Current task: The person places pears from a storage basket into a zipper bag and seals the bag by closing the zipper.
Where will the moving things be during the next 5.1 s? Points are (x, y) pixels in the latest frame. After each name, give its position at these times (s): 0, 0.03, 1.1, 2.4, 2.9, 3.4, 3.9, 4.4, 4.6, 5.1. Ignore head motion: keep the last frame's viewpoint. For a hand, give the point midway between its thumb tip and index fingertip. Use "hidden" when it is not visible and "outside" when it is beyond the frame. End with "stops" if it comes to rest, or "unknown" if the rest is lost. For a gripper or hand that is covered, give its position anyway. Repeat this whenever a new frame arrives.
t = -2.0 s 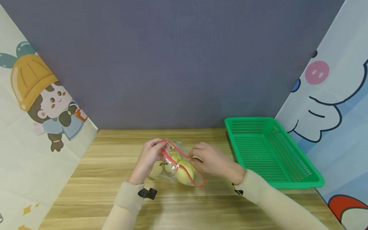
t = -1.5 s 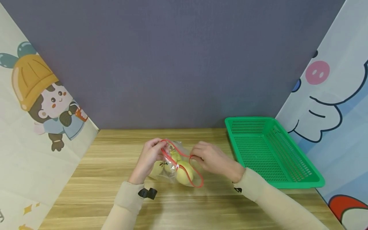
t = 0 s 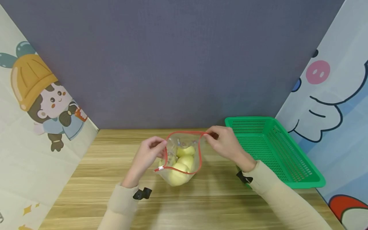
clear zipper bag of pears: (181, 160) (181, 160) (188, 152) (191, 152) (191, 152) (192, 151) (192, 153) (191, 155) stops
left hand: (167, 144) (167, 144) (171, 157) (159, 128) (157, 128) (160, 128) (161, 128) (162, 130) stops
right hand: (205, 137) (206, 136) (216, 131) (232, 128) (232, 126) (224, 123) (192, 127) (172, 130) (169, 129) (167, 134)

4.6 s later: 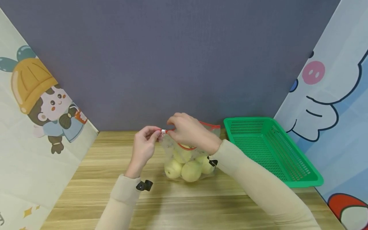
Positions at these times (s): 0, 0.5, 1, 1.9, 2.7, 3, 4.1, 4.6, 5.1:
right hand: (168, 130) (166, 135) (167, 134) (171, 134) (170, 134) (171, 134) (179, 134) (183, 134) (186, 134)

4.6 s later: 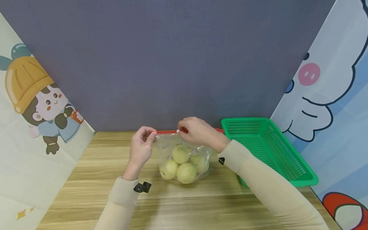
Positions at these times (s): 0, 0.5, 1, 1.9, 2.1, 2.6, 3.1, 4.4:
right hand: (180, 134) (183, 134) (185, 134) (189, 134) (190, 134) (192, 135) (195, 134) (201, 134)

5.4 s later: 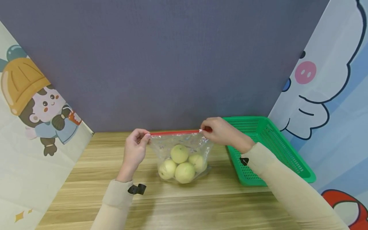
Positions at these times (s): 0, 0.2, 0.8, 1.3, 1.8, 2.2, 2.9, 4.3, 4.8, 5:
clear zipper bag of pears: (182, 156) (182, 156) (182, 156) (182, 156) (182, 156) (182, 156) (182, 156) (181, 154) (182, 147) (182, 141)
left hand: (150, 135) (150, 135) (150, 135) (149, 135) (149, 135) (149, 135) (149, 135) (150, 131) (152, 123) (154, 118)
right hand: (203, 133) (204, 133) (206, 133) (209, 133) (212, 132) (214, 132) (217, 132) (213, 130) (212, 123) (212, 118)

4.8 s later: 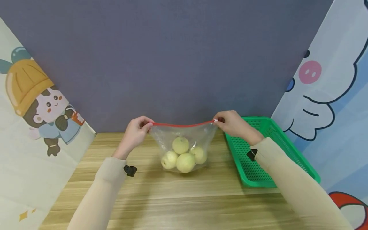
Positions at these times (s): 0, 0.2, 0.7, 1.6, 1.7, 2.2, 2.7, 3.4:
clear zipper bag of pears: (184, 148) (185, 141) (188, 140) (188, 165) (189, 166) (189, 173) (191, 179) (191, 173)
left hand: (154, 124) (156, 119) (161, 121) (161, 181) (160, 185) (157, 198) (174, 176) (181, 173)
right hand: (214, 123) (215, 119) (221, 122) (228, 181) (228, 185) (228, 198) (206, 180) (202, 168)

